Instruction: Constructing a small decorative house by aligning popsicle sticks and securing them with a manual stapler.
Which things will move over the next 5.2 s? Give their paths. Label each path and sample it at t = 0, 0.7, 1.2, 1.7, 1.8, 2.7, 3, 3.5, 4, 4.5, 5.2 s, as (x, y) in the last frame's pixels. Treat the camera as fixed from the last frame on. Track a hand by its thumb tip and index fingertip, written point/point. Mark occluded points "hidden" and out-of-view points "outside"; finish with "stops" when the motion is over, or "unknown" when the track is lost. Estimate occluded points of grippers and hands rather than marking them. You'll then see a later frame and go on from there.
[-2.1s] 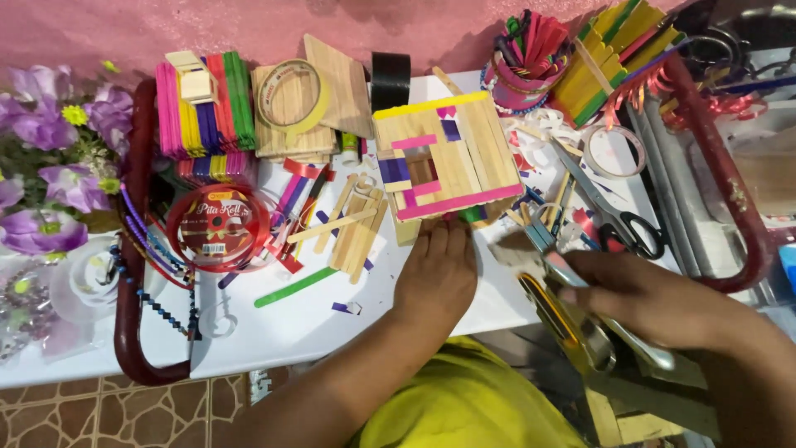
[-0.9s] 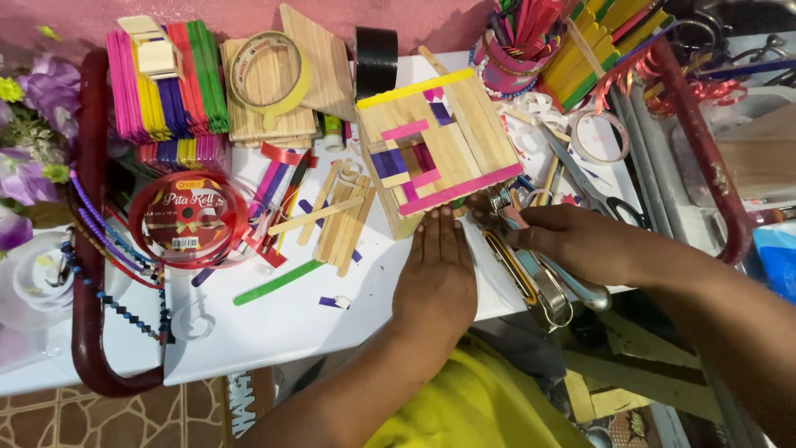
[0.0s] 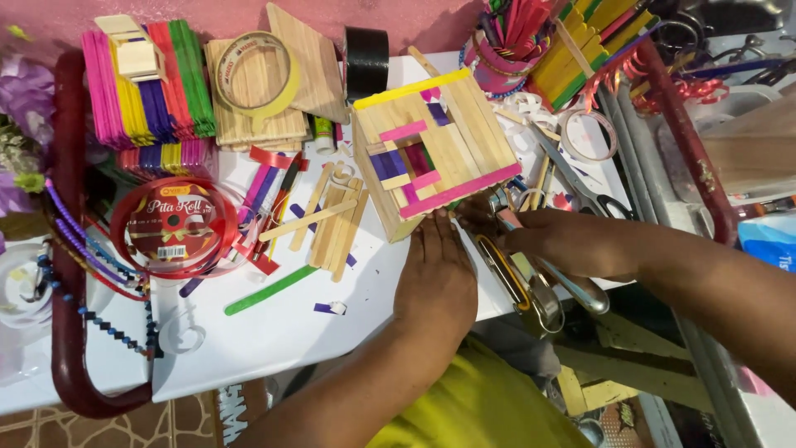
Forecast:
popsicle stick house: (435, 147) (438, 160) (444, 169) (440, 164) (435, 161) (418, 136) (418, 103) (428, 49) (422, 61) (455, 142) (480, 154)
metal staple gun: (529, 264) (500, 227) (478, 206) (500, 216) (514, 210) (649, 249) (672, 240) (609, 204) (489, 206) (529, 219) (529, 219)
left hand: (459, 272)/(451, 230) (461, 285)/(457, 236) (463, 291)/(454, 273) (457, 288)/(458, 243) (454, 288)/(456, 237) (452, 211)/(456, 214) (451, 193)/(459, 186) (460, 131)/(475, 119) (437, 103)/(469, 80) (430, 137)/(448, 100) (495, 158)/(490, 154)
right hand: (498, 227)/(507, 219) (480, 233)/(496, 254) (474, 233)/(496, 260) (481, 227)/(487, 245) (492, 235)/(494, 244) (581, 274)/(636, 299) (592, 271)/(639, 298) (562, 267)/(562, 232) (440, 264)/(461, 227) (562, 223)/(558, 218) (539, 151)/(512, 142)

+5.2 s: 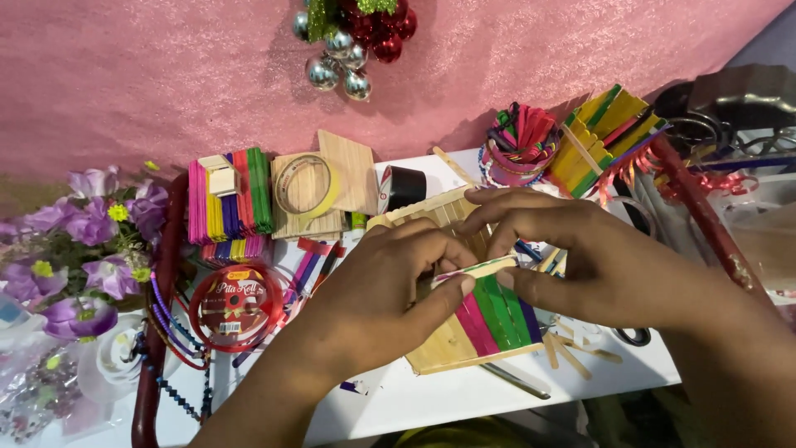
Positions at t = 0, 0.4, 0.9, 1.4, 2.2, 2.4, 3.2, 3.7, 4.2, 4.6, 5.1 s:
popsicle stick house: (454, 280) (458, 274) (445, 235) (444, 224) (447, 221) (451, 221) (413, 182) (383, 184) (444, 262) (441, 259) (439, 272)
metal staple gun: (510, 373) (510, 373) (510, 373) (510, 373) (510, 373) (510, 373) (510, 373) (481, 322) (699, 405) (613, 419) outside
left hand: (466, 284)/(466, 277) (471, 283)/(475, 275) (476, 291)/(483, 277) (475, 295)/(472, 291) (470, 290)/(470, 293) (480, 293)/(478, 288) (449, 244)/(447, 240) (437, 247)/(434, 260) (496, 339)/(488, 348) (468, 344)/(475, 325) outside/(516, 419)
right hand: (502, 281)/(481, 271) (503, 285)/(494, 280) (515, 292)/(501, 283) (511, 302)/(492, 296) (509, 302)/(497, 291) (520, 299)/(502, 292) (514, 350)/(508, 327) (490, 370)/(490, 315) (746, 407)/(761, 415) outside/(644, 397) outside/(571, 440)

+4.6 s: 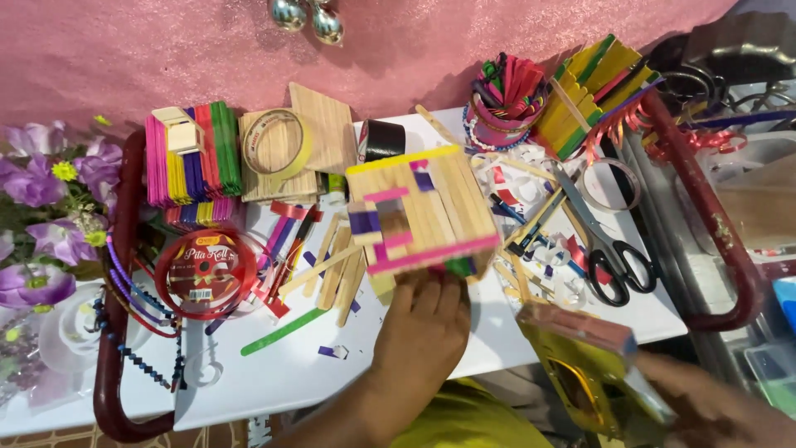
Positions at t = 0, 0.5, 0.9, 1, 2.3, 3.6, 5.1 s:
popsicle stick house: (420, 214) (418, 228) (418, 228) (418, 228) (418, 228) (438, 214) (437, 212)
metal staple gun: (591, 373) (513, 423) (526, 425) (534, 425) (503, 397) (536, 320) (532, 318)
left hand: (450, 305)/(456, 286) (485, 422)/(495, 375) (471, 394)/(482, 358) (473, 394)/(486, 358) (491, 417)/(459, 322) (521, 374)/(478, 286) (516, 380)/(476, 284)
right hand: (661, 437)/(621, 354) outside/(549, 396) (571, 406)/(516, 378) (573, 405)/(511, 380) (532, 439)/(517, 369) (543, 355)/(546, 343) (546, 349)/(554, 332)

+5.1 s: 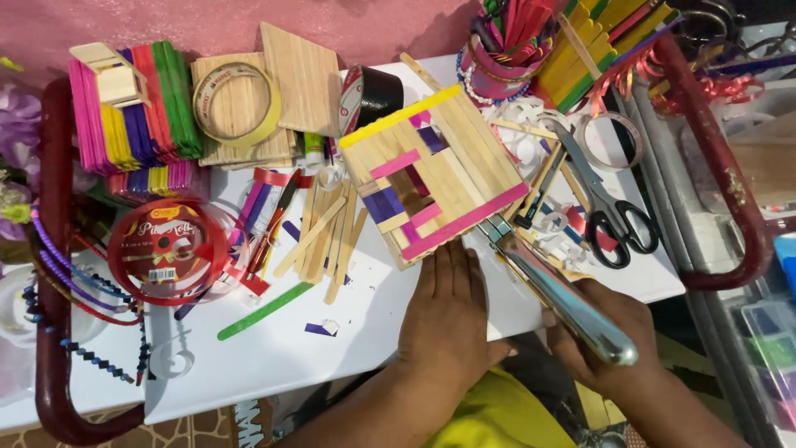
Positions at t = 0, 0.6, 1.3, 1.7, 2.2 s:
metal staple gun: (547, 289) (551, 289) (546, 287) (546, 289) (634, 321)
left hand: (516, 349)/(474, 252) (514, 350)/(474, 251) (515, 348)/(473, 252) (516, 346)/(474, 252) (473, 281)/(473, 243)
right hand: (550, 318)/(557, 300) (550, 316)/(561, 306) (552, 319)/(564, 310) (555, 320)/(571, 315) (624, 350)/(625, 310)

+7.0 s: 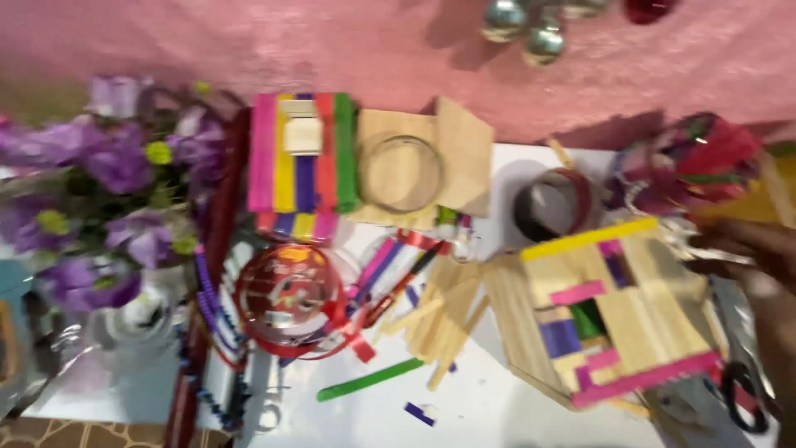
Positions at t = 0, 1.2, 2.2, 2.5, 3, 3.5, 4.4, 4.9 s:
popsicle stick house: (603, 317) (696, 432) (697, 367) (686, 371) (670, 365) (654, 366) (708, 411) (665, 416)
left hand: (131, 291)/(122, 297) outside/(554, 320) outside/(634, 392) (622, 429)/(559, 304) (613, 370)/(565, 262) (604, 359)/(556, 259) (582, 437)/(582, 328) outside/(620, 358)
right hand: (728, 264)/(699, 217) outside/(751, 355) (717, 318)/(672, 282) (749, 307)/(685, 249) (712, 311)/(664, 257) (673, 305)/(632, 276) (652, 411)/(636, 365) (738, 397)/(707, 365)

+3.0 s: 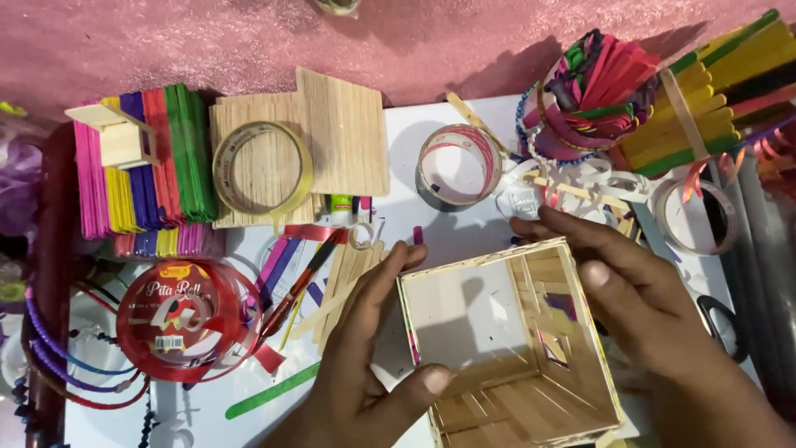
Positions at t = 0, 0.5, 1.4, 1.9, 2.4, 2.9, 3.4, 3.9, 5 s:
popsicle stick house: (507, 348) (503, 348) (516, 407) (507, 406) (496, 379) (494, 373) (493, 376) (491, 372) (494, 347)
left hand: (438, 365)/(401, 245) (426, 355)/(393, 243) outside/(402, 323) outside/(429, 355) outside/(410, 288) outside/(419, 294) outside/(395, 292) outside/(392, 288) outside/(322, 253)
right hand: (581, 271)/(543, 214) (558, 266)/(521, 239) (580, 372)/(561, 327) (627, 359)/(600, 326) outside/(556, 278) outside/(560, 282) outside/(551, 304) outside/(543, 308) outside/(571, 274)

